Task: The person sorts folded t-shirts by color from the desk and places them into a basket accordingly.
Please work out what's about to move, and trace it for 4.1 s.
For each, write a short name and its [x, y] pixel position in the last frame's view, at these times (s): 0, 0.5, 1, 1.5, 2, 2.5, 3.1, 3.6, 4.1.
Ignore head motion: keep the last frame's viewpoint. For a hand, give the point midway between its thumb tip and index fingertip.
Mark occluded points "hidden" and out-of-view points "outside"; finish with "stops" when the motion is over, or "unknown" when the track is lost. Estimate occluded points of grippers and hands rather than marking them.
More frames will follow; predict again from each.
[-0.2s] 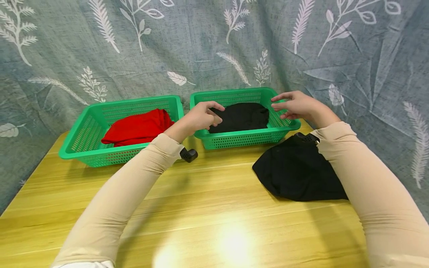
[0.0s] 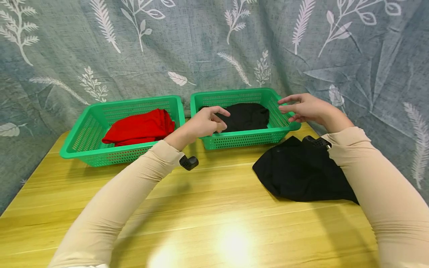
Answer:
folded black t-shirt with small logo: [310, 171] [310, 171] [310, 171] [311, 172] [304, 173] [284, 175] [230, 183] [201, 189] [196, 191]
left hand: [233, 122] [253, 146] [271, 172] [276, 180] [270, 180] [250, 176] [201, 178] [182, 184] [180, 185]
right hand: [281, 106] [301, 115] [329, 136] [336, 156] [328, 158] [308, 161] [264, 169] [233, 174] [224, 177]

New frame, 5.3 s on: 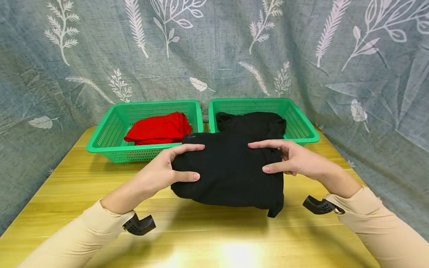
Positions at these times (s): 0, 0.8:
folded black t-shirt with small logo: [229, 170] [258, 124]
left hand: [208, 160] [238, 116]
right hand: [260, 157] [285, 112]

